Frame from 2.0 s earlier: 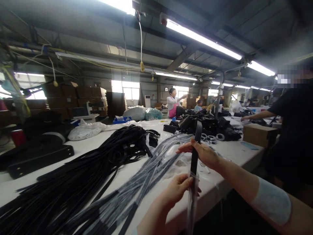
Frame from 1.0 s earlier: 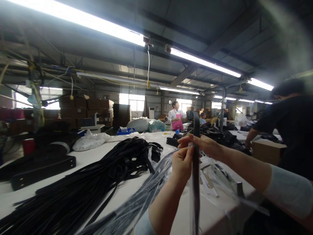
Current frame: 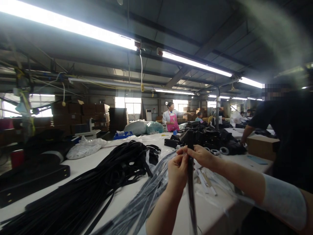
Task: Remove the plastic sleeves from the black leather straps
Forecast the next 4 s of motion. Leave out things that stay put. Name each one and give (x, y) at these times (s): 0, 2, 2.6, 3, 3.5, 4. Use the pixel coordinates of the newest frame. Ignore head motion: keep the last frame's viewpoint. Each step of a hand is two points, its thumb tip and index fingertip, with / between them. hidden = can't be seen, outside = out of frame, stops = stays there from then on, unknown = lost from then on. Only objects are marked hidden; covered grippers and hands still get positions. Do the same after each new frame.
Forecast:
black leather strap in clear plastic sleeve: (191, 173) outside outside outside (186, 233) (194, 231)
left hand: (189, 153)/(191, 164) outside outside outside (173, 200)/(176, 192) (190, 228)/(194, 220)
right hand: (183, 148)/(178, 155) (256, 221)/(240, 209) (246, 225)/(230, 214) (220, 234)/outside outside (197, 231)/outside

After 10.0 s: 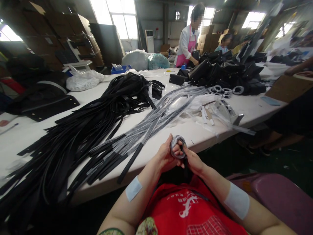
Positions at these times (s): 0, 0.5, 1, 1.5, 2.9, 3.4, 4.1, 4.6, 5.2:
black leather strap in clear plastic sleeve: (178, 147) (182, 152) (186, 155) (184, 156) (170, 145) (177, 169) (178, 185) (182, 188) (183, 188)
small paper wrapping strip: hidden hidden hidden hidden (217, 119) (190, 153) (178, 175) (182, 173) (181, 177)
left hand: (171, 135)/(181, 144) (175, 139)/(185, 150) (186, 143)/(187, 147) (183, 143)/(184, 148) (168, 136)/(169, 137) (173, 154)/(177, 158) (177, 168)/(181, 174) (182, 176)/(182, 180) (181, 176)/(181, 183)
right hand: (183, 144)/(176, 156) (185, 150)/(182, 153) (187, 154)/(184, 154) (186, 156)/(183, 158) (220, 122)/(219, 124) (193, 161)/(188, 156) (181, 178)/(181, 182) (180, 171)/(184, 175) (179, 172)/(180, 176)

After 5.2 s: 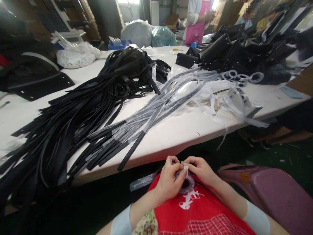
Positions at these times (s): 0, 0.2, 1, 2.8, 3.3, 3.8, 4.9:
black leather strap in clear plastic sleeve: (186, 181) (186, 182) (185, 173) hidden hidden (200, 169) (188, 160)
small paper wrapping strip: (185, 170) (185, 170) (183, 169) hidden hidden (199, 168) (190, 161)
left hand: (185, 170)/(185, 176) (184, 169)/(183, 174) (187, 174)/(184, 168) unknown
right hand: (183, 165)/(183, 168) (185, 164)/(184, 168) (188, 169)/(185, 164) (267, 101)/(262, 103) (260, 105)/(258, 106) (266, 115)/(266, 117) (195, 163)/(194, 166)

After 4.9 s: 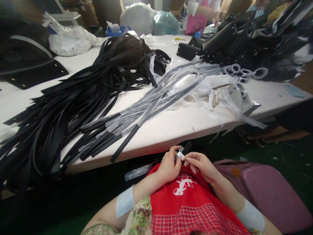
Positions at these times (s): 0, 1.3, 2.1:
black leather strap in clear plastic sleeve: (180, 155) (172, 152) (177, 158)
left hand: (179, 158)/(180, 149) (181, 159)/(182, 160) (179, 162)/(176, 148)

